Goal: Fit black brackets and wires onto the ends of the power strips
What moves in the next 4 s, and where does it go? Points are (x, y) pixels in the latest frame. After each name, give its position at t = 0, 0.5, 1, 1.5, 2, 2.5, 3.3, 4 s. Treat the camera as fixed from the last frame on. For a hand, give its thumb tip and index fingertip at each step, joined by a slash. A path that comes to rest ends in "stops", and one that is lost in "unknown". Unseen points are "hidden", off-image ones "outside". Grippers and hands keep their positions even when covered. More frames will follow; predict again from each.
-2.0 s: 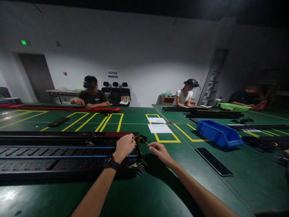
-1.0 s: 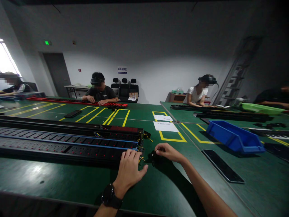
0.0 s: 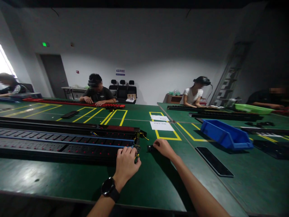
black box-shaped end bracket: hidden hidden hidden hidden hidden hidden (151, 143) (168, 142)
right hand: (155, 144)/(154, 146) (142, 156)/(136, 157) (141, 153)/(134, 155) (140, 155)/(134, 157) (146, 147)/(139, 148) (163, 142)/(163, 145) (153, 139)/(152, 136) (166, 143)/(169, 139)

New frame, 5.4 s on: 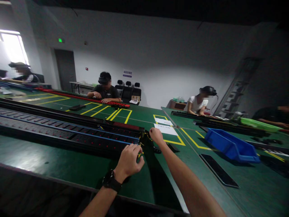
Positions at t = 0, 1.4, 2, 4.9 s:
black terminal block with yellow wire: (148, 134) (156, 135) (158, 134) (158, 134)
short yellow-green wire: hidden hidden (141, 142) (159, 142)
left hand: (141, 157)/(141, 155) (138, 155)/(140, 154) (138, 154)/(140, 155) (184, 179)/(180, 183)
right hand: (151, 131)/(150, 133) (154, 140)/(154, 142) (141, 142)/(141, 143) (72, 201)/(81, 200)

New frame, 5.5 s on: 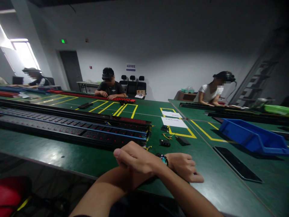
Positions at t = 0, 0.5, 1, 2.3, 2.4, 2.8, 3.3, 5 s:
black box-shaped end bracket: (182, 141) (182, 141) (182, 141) (180, 131) (180, 130) (185, 129) (185, 133) hidden
left hand: (194, 176)/(191, 178) (172, 145)/(170, 145) (147, 129)/(147, 128) (143, 125)/(142, 126) (143, 125)/(141, 126) (171, 143)/(169, 144) (182, 158)/(177, 157) (178, 155)/(174, 155)
right hand: (114, 152)/(125, 169) (174, 109)/(167, 118) (152, 132)/(149, 129) (185, 130)/(181, 127) (184, 129)/(181, 127) (189, 128)/(187, 124) (190, 131)/(187, 130) unknown

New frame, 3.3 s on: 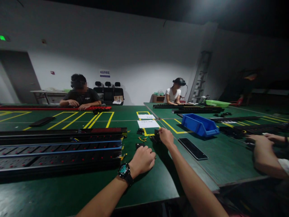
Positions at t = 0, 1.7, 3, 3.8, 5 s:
black box-shaped end bracket: (157, 134) hidden (154, 141) (158, 139) (157, 139)

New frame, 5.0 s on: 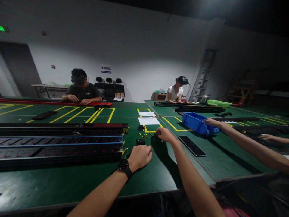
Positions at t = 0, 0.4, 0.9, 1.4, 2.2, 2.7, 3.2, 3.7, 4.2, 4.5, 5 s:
left hand: (151, 152)/(149, 154) (150, 151)/(148, 152) (149, 152)/(148, 153) (136, 142)/(135, 141) (122, 151)/(121, 153) (123, 151)/(122, 152) (121, 153)/(121, 153) (121, 153)/(121, 153) (121, 153)/(120, 150) (121, 153)/(119, 150) (122, 153)/(121, 152)
right hand: (160, 135)/(156, 133) (152, 135)/(150, 133) (150, 136)/(149, 136) (151, 135)/(151, 136) (126, 145)/(128, 146) (126, 143)/(127, 143) (123, 145)/(121, 145) (123, 147)/(120, 149) (127, 146)/(121, 149) (131, 152)/(120, 148) (130, 152)/(124, 147)

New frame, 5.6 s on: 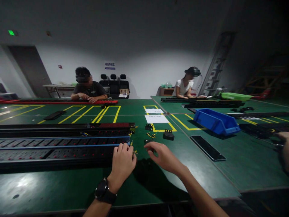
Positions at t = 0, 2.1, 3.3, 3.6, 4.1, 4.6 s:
left hand: (133, 154)/(132, 153) (137, 158)/(134, 155) stops
right hand: (151, 152)/(144, 149) (159, 167)/(157, 159) (161, 158)/(160, 156) (160, 158)/(159, 156) (161, 157)/(160, 156) (162, 151)/(161, 146)

